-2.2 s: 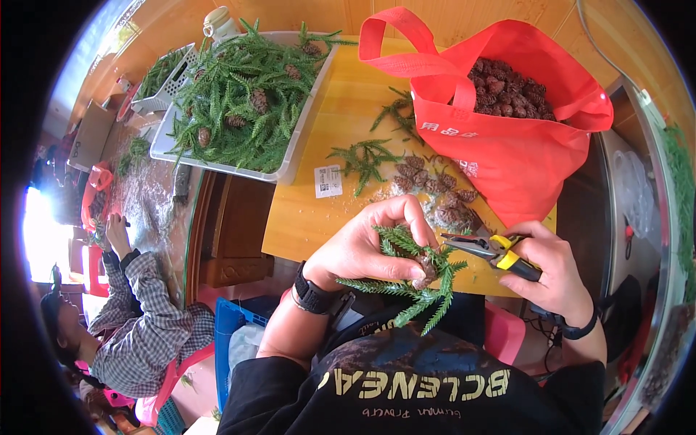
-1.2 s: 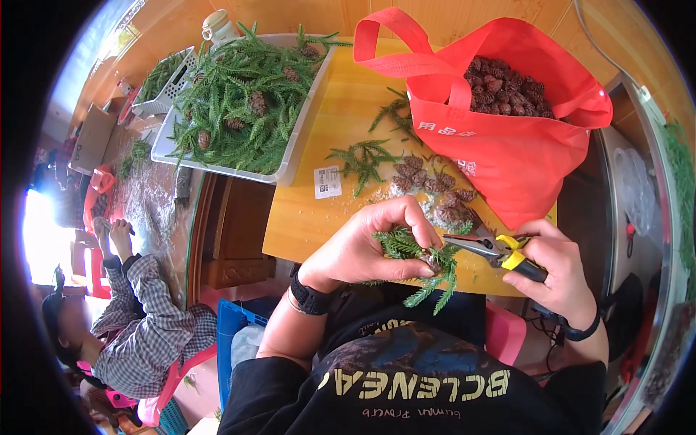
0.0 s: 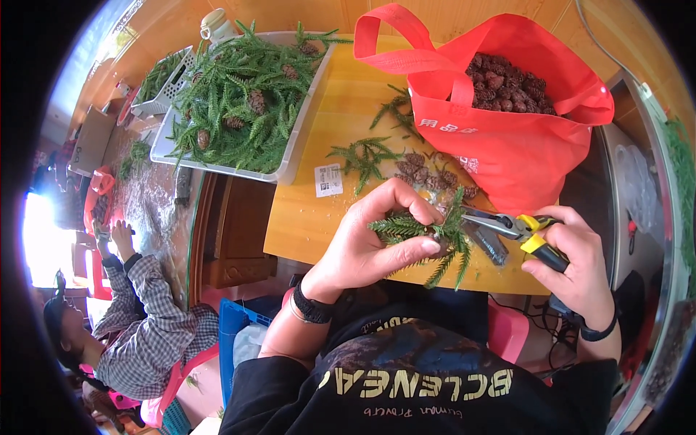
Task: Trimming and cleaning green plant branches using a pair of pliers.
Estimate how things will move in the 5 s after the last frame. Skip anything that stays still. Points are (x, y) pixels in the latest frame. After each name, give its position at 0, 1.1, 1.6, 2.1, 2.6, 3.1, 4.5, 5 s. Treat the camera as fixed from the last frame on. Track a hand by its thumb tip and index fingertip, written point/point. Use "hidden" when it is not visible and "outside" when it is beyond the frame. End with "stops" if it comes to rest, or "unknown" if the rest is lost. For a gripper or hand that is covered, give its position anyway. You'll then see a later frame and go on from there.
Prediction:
yellow and black needle-nose pliers: (524, 233) (516, 235) (518, 244) (523, 258) (517, 283) (516, 225) (504, 236) (502, 234)
green fir sprig with pine cone: (433, 233) (428, 230) (424, 231) (427, 245) (425, 247) (424, 232) stops
left hand: (436, 251)/(422, 222) (440, 239)/(424, 220) (435, 246)/(424, 228) (438, 262)/(429, 244) (437, 265)/(433, 245) (428, 246)/(422, 225) (435, 241)/(425, 232) (433, 237)/(421, 227)
right hand: (526, 267)/(541, 246) (523, 265)/(543, 251) (526, 275)/(548, 253) (539, 281)/(545, 271) (550, 279)/(536, 315) (514, 267)/(537, 240) (508, 264)/(530, 247) (505, 259)/(528, 246)

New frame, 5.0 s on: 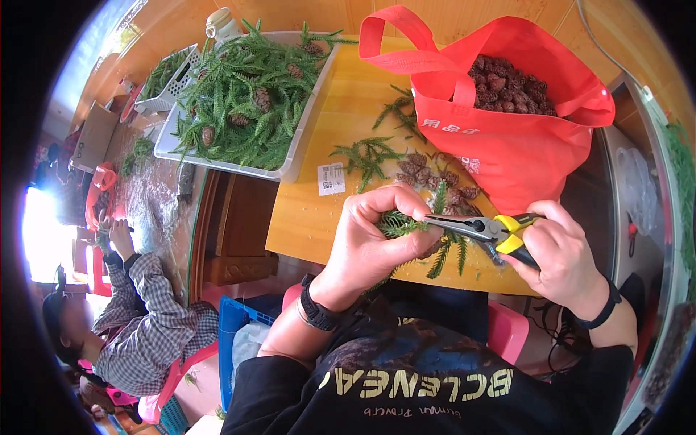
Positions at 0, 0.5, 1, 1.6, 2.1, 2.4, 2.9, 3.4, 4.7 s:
green fir sprig with pine cone: (426, 231) (428, 227) (411, 217) (412, 214) (411, 219) (417, 220) (433, 239) (430, 224) (422, 203)
left hand: (434, 234)/(423, 224) (434, 232)/(418, 214) (437, 224)/(413, 212) (441, 226)/(414, 213) (439, 231)/(409, 214) (440, 239)/(411, 216) (434, 227)/(413, 217) (430, 224)/(412, 203) (427, 221)/(422, 186)
right hand: (505, 258)/(527, 245) (506, 270)/(527, 245) (493, 267)/(518, 249) (491, 266)/(518, 254) (494, 266)/(521, 245) (495, 263)/(524, 247) (494, 253)/(522, 241) (495, 266)/(520, 246) (489, 263)/(517, 245)

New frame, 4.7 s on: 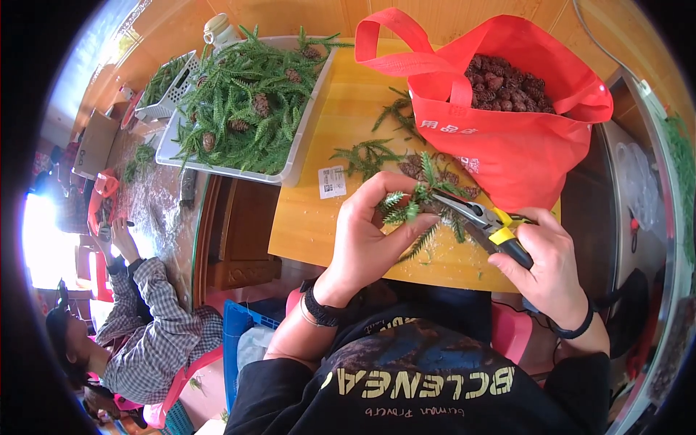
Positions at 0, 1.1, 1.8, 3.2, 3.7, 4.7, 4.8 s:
yellow and black needle-nose pliers: (496, 226) (528, 216) (470, 240) (465, 243) stops
green fir sprig with pine cone: (422, 204) (425, 214) (428, 214) (371, 197) (137, 78) (284, 40) (287, 39)
left hand: (428, 222)/(421, 187) (416, 217)/(406, 184) (418, 216)/(410, 184) (360, 212)/(355, 178) (120, 87)/(123, 79) (280, 30)/(267, 30) (283, 30)/(269, 31)
right hand: (491, 263)/(518, 244) (530, 245)/(531, 238) (485, 253)/(492, 240) (484, 231)/(477, 190) (513, 257)/(508, 228) (506, 268)/(502, 243) (506, 269)/(502, 243)

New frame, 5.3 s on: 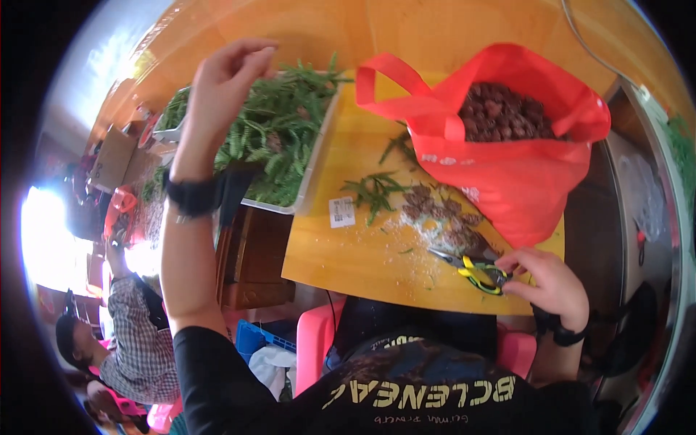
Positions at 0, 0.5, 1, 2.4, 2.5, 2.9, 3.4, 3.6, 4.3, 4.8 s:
small brown pine cone: hidden hidden hidden (404, 235) (409, 235) (417, 240) (416, 244) (414, 249) (419, 255) (424, 250)
thin piece of wire: hidden hidden hidden (466, 211) (485, 204) (438, 251) (428, 248) (421, 250) (427, 252) (430, 248)
left hand: (270, 58)/(277, 50) (425, 239)/(435, 222) (444, 240)/(453, 230) (397, 241)/(403, 216) (399, 241)/(406, 218) (417, 255)/(417, 216) (418, 263)/(414, 222) (428, 274)/(414, 230) (437, 281)/(414, 240) (425, 264)/(421, 235)
right hand: (508, 287)/(505, 264) (494, 249)/(494, 244) (477, 231)/(480, 231) (480, 213)/(470, 205) (487, 217)/(471, 204) (462, 255)/(455, 243) (456, 253)/(451, 246) (451, 256)/(449, 249) stops

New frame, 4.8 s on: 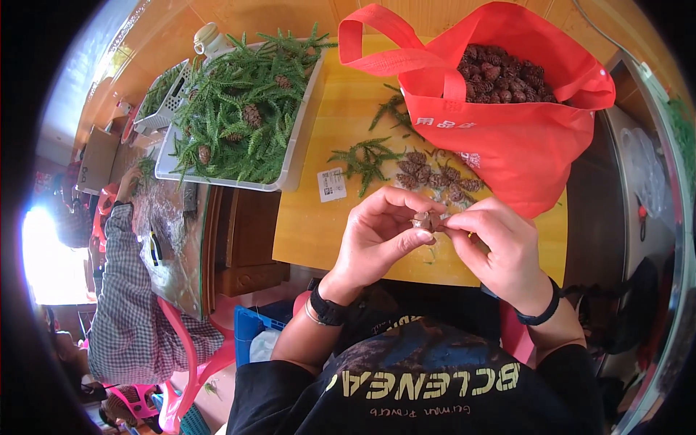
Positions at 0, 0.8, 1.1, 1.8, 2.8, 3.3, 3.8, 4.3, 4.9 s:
small brown pine cone: (427, 222) (427, 227) (425, 231) (417, 256) (430, 235) (435, 239) (440, 259) (443, 252) (440, 228)
thin piece of wire: (433, 220) (441, 220) (438, 222) hidden (447, 229) (463, 222) (445, 248) (453, 242) hidden
left hand: (429, 238)/(423, 205) (409, 229)/(425, 215) (410, 231)/(425, 219) (418, 248)/(427, 241) (422, 232)/(428, 223) (426, 234)/(435, 224) (429, 254)/(444, 244) (437, 257)/(449, 244) (444, 235)/(443, 219)
right hand: (458, 230)/(457, 222) (462, 226)/(460, 221) (461, 229)/(458, 225) (458, 254)/(428, 240) (476, 221)/(480, 176) (458, 242)/(450, 220) (455, 270)/(457, 252) (456, 257)/(466, 247) (453, 232)/(458, 214)

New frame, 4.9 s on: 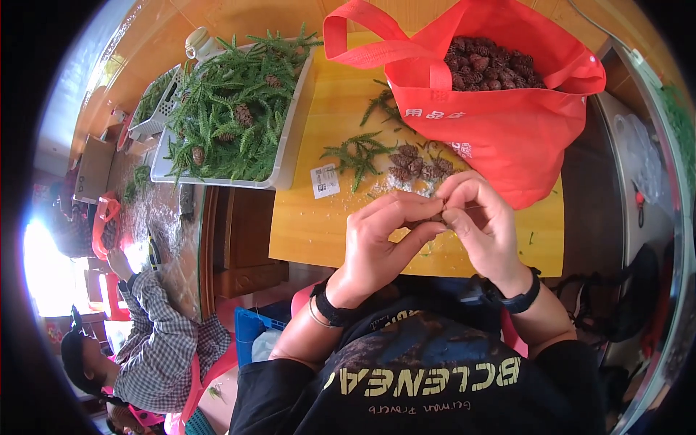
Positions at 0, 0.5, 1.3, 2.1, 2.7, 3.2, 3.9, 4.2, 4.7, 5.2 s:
yellow and black needle-nose pliers: hidden (463, 229) (483, 218) (494, 186) (496, 191) (499, 212) (476, 210) stops
small brown pine cone: (432, 217) (420, 211) (414, 210) (436, 219) (415, 211) (400, 197) (403, 205) (406, 206) (409, 205) (411, 199)
thin piece of wire: hidden hidden hidden (450, 201) (422, 199) (407, 185) (409, 190) (410, 189) (410, 189) (413, 183)
left hand: (436, 225)/(434, 209) (406, 205)/(416, 195) (403, 210)/(412, 189) (426, 222)/(435, 205) (407, 212)/(415, 195) (389, 196)/(390, 179) (394, 203)/(396, 189) (396, 205)/(399, 192) (400, 205)/(401, 192) (393, 187)/(405, 181)
right hand: (445, 220)/(449, 203) (476, 253)/(481, 223) (504, 240)/(492, 210) (453, 207)/(462, 177) (466, 219)/(472, 180) (498, 239)/(515, 209) (482, 239)/(497, 222) (480, 239)/(498, 221) stops

